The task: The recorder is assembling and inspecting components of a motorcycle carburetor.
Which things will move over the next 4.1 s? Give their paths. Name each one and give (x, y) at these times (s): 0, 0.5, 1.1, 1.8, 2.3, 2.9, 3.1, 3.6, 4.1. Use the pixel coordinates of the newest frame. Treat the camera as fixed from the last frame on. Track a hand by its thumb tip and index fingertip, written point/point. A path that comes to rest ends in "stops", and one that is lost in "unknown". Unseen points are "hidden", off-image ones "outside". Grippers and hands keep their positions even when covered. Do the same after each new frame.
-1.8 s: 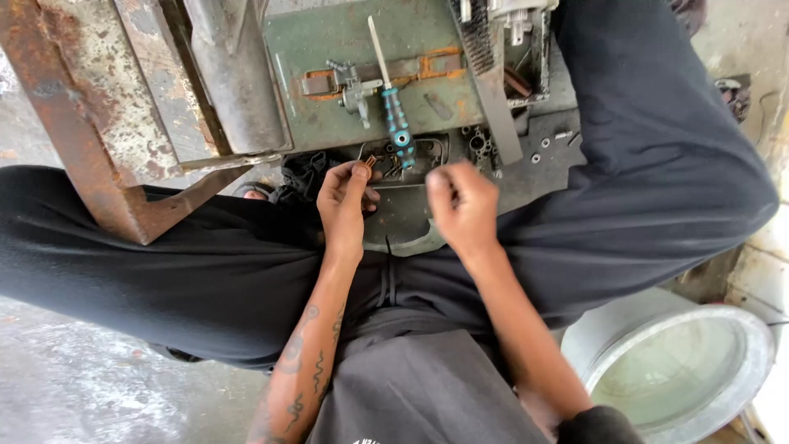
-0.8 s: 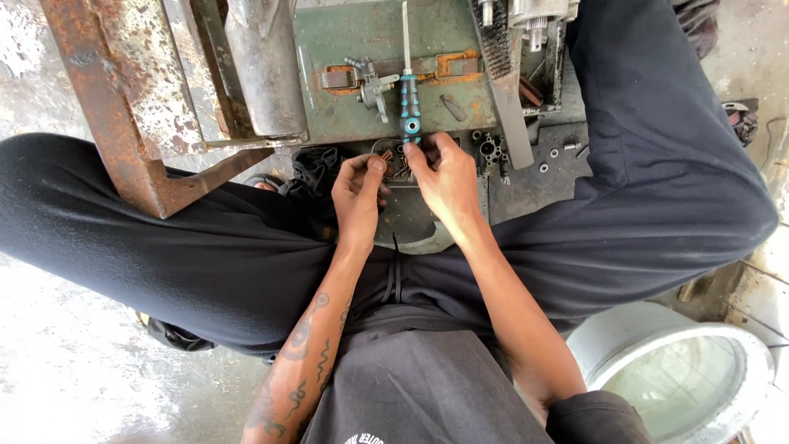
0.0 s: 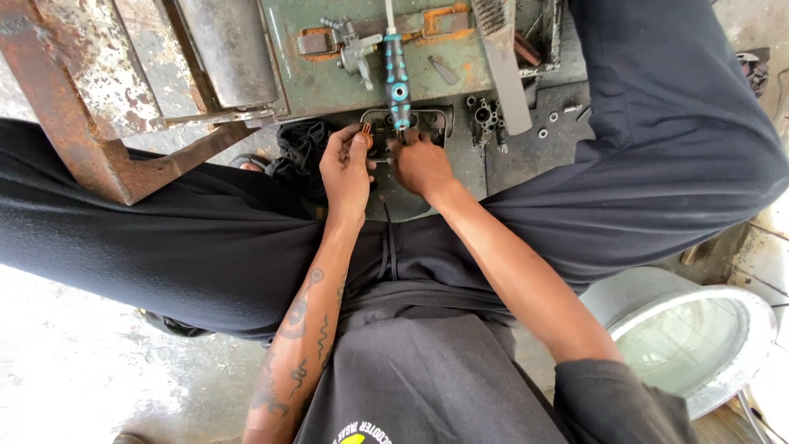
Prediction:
gray and brown diaphragm gasket: hidden hidden hidden hidden hidden (418, 128) (419, 131) (413, 149) (419, 157)
left hand: (357, 138)/(361, 129) (357, 134)/(361, 124) (363, 139)/(366, 130) (363, 139)/(364, 131) (364, 135)/(365, 128) (358, 133)/(361, 122) (356, 136)/(364, 124) (361, 142)/(379, 139) (397, 142)/(401, 153)
right hand: (394, 161)/(394, 151) (406, 167)/(417, 167) (410, 147)/(417, 152) (408, 143)/(412, 148) (394, 149)/(397, 138) (414, 139)/(420, 119) (415, 141)/(416, 130) (432, 160)/(428, 158) (433, 154)/(432, 150)

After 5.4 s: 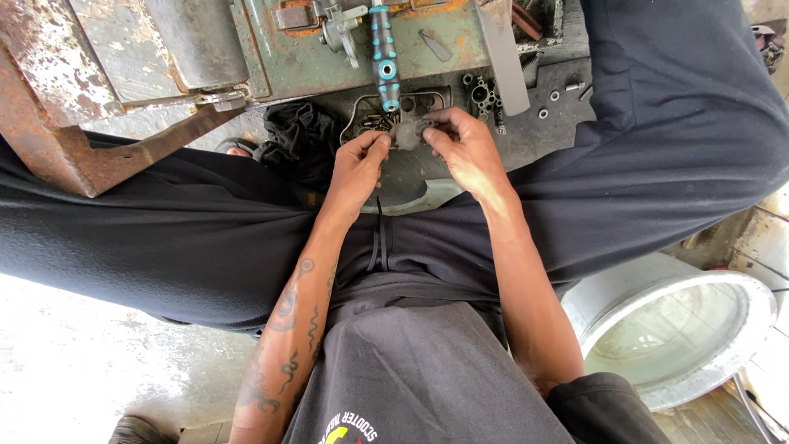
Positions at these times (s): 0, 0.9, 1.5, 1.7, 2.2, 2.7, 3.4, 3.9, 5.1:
gray and brown diaphragm gasket: (411, 133) (411, 134) (419, 132) (418, 136) (414, 140) (410, 142) (456, 125) (419, 141) (416, 147)
left hand: (382, 140)/(393, 139) (382, 140)/(396, 144) (382, 140)/(395, 147) (381, 140)/(395, 147) (388, 144)/(398, 147) (385, 144)/(394, 150) (335, 134)/(344, 144) (396, 152)/(403, 136) (398, 150)/(403, 146)
right hand: (427, 134)/(426, 123) (407, 155)/(408, 146) (442, 138)/(441, 114) (440, 141)/(430, 120) (430, 141)/(425, 129) (426, 143)/(423, 134) (469, 126)/(465, 123) (433, 146)/(430, 139) (409, 164)/(419, 130)

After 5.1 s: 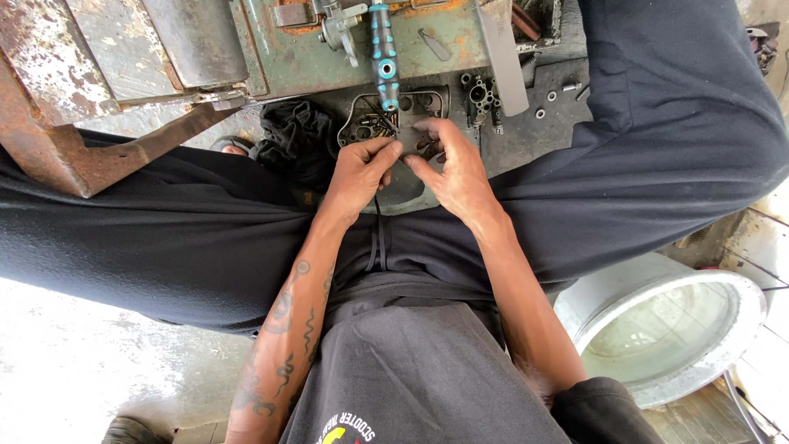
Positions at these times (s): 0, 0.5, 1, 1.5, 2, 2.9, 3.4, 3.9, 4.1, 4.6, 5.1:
small orange plastic cap: hidden hidden hidden hidden hidden hidden hidden (392, 146) (384, 147) (386, 165) hidden
gray and brown diaphragm gasket: (413, 142) (406, 135) (407, 149) (422, 144) (436, 135) (480, 114) (426, 119) (438, 113) (477, 85) (412, 144) (412, 143)
gray metal carburetor valve housing: (339, 25) (339, 25) (339, 25) (339, 25) (336, 25) (399, 106) (411, 96) (409, 100) (404, 99) (416, 117) (412, 123)
left hand: (396, 145)/(400, 141) (388, 138)/(390, 134) (396, 146)/(402, 143) (331, 100)/(343, 107) (357, 47)/(313, 33) (393, 135)/(411, 101) (405, 123)/(427, 97) (390, 116)/(415, 92) (384, 111)/(408, 84) (396, 123)/(427, 111) (393, 128)/(419, 118)
right hand: (406, 160)/(416, 125) (422, 145)/(419, 134) (416, 148)/(412, 146) (431, 141)/(427, 142) (443, 132)/(440, 132) (477, 123)/(482, 106) (440, 125)/(443, 106) (449, 110)/(454, 98) (483, 91)/(492, 84) (430, 134)/(419, 131) (428, 130)/(417, 132)

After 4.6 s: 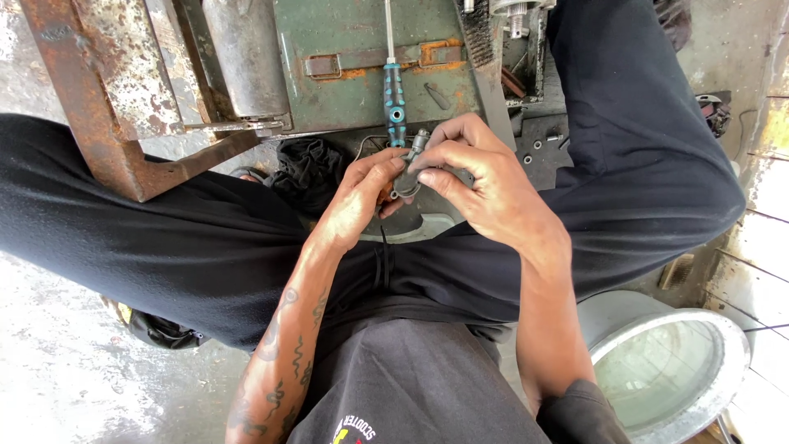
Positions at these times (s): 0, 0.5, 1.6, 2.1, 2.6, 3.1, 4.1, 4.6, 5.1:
small orange plastic cap: (385, 195) hidden (382, 192) (388, 193) (383, 195) (399, 185) hidden hidden hidden
gray and brown diaphragm gasket: (409, 179) (410, 178) (419, 167) (425, 164) (426, 165) (431, 154) (425, 163) (426, 165) (422, 170)
gray metal carburetor valve housing: (413, 155) (409, 160) (419, 145) (418, 141) (412, 143) (407, 141) (401, 140) stops
left hand: (395, 159)/(422, 150) (392, 164)/(415, 155) (394, 152)/(416, 139) (396, 152)/(418, 139) (392, 153)/(410, 138) (398, 159)/(411, 137) (395, 162)/(406, 139) (395, 167)/(403, 135) (402, 172)/(410, 135)
right hand: (426, 171)/(416, 168) (424, 167)/(415, 169) (436, 176)/(432, 160) (443, 169)/(438, 155) (444, 168)/(437, 156) (441, 163)/(433, 158) (432, 165)/(443, 144) (439, 159)/(441, 145) (433, 156)/(434, 147)

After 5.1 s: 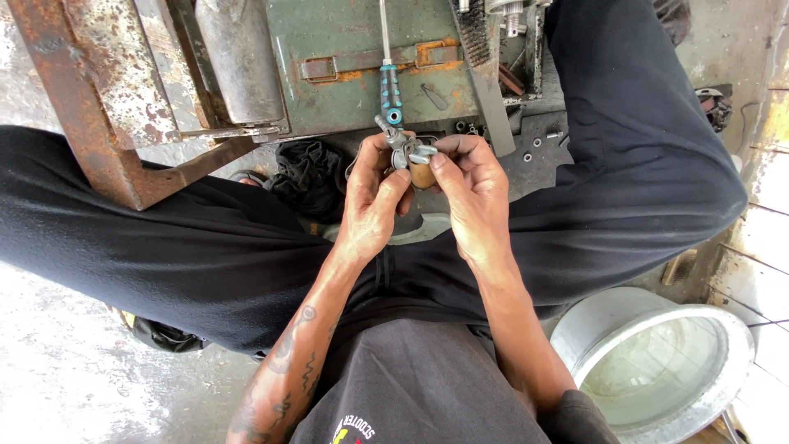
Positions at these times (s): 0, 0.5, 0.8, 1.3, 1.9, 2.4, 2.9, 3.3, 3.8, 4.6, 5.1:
small orange plastic cap: hidden hidden (394, 186) (394, 184) hidden hidden (390, 176) (396, 179) (378, 150) (350, 104) (344, 110)
gray and brown diaphragm gasket: (422, 170) (422, 159) (424, 158) (425, 155) (422, 156) (420, 160) (423, 168) (427, 172) (433, 181) (418, 196) (417, 198)
gray metal carburetor valve housing: (399, 146) (399, 140) (398, 140) (394, 140) (397, 141) (395, 143) (413, 156) (420, 155) (431, 154) (413, 174) (413, 174)
left hand: (401, 172)/(409, 134) (398, 164)/(404, 142) (394, 161)/(396, 142) (395, 158)/(397, 132) (411, 164)/(408, 122) (407, 164)/(410, 125) (413, 175)/(423, 140) (411, 183)/(420, 132) (409, 146)/(424, 131) (356, 117)/(352, 81) (353, 123)/(361, 97)
right hand: (432, 156)/(433, 147) (404, 174)/(430, 133) (408, 177)/(429, 139) (406, 174)/(427, 133) (404, 172)/(434, 130) (406, 183)/(413, 143) (414, 179)/(421, 152) (415, 183)/(420, 137) (431, 185)/(433, 151) (413, 204)/(411, 163) (412, 205)/(411, 164)

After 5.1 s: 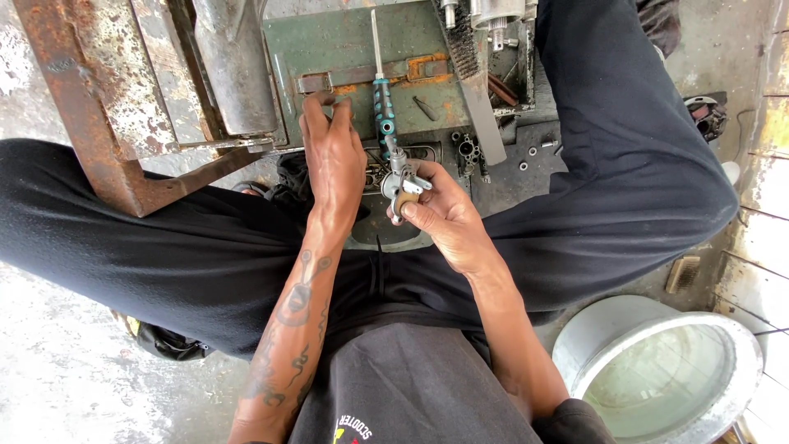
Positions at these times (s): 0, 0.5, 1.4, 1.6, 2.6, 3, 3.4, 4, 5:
gray and brown diaphragm gasket: (406, 201) (406, 197) (380, 180) (378, 180) (348, 195) (340, 195) (383, 188) (398, 198) (387, 209)
gray metal carburetor valve housing: (401, 178) (405, 172) (373, 161) (373, 162) (341, 163) (331, 161) (382, 158) (400, 175) (383, 187)
left hand: (345, 130)/(352, 105) (388, 147)/(411, 125) (353, 145)/(375, 120) (357, 149)/(374, 124) (320, 184)/(322, 116) (327, 192)/(302, 115) (376, 180)/(374, 130) (397, 188)/(399, 153) (383, 203)/(375, 168)
right hand: (401, 208)/(399, 168) (403, 202)/(404, 161) (382, 193)/(391, 164) (369, 204)/(390, 164) (366, 204)/(369, 213) (362, 190)/(363, 205) (459, 121)/(450, 146) (448, 173)/(440, 184) (430, 166)/(435, 178)

